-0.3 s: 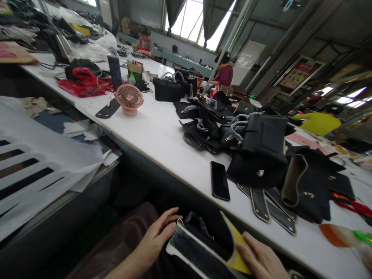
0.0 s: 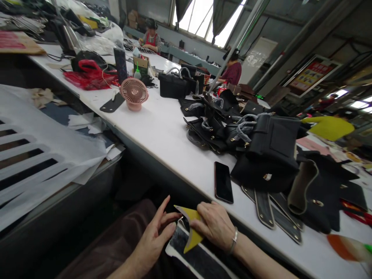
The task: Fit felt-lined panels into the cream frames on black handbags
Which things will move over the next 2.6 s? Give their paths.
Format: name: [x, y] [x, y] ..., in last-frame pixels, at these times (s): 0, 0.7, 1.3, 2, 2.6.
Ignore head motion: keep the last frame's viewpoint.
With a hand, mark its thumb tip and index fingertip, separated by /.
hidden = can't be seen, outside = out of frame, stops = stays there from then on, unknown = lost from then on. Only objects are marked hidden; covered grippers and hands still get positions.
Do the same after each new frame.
yellow flexible sheet: [192, 226] [188, 216] [190, 218] [193, 236] [233, 238]
black handbag with cream frame: [196, 256] [189, 249] [187, 248] [199, 258] [212, 271]
left hand: [174, 221]/[167, 199] [174, 224]/[174, 204] [176, 226]/[178, 207] [179, 229]/[187, 213] [188, 225]/[191, 225]
right hand: [188, 221]/[199, 222] [170, 210]/[182, 204] [173, 213]/[183, 207] [180, 217]/[188, 221] [229, 238]/[234, 247]

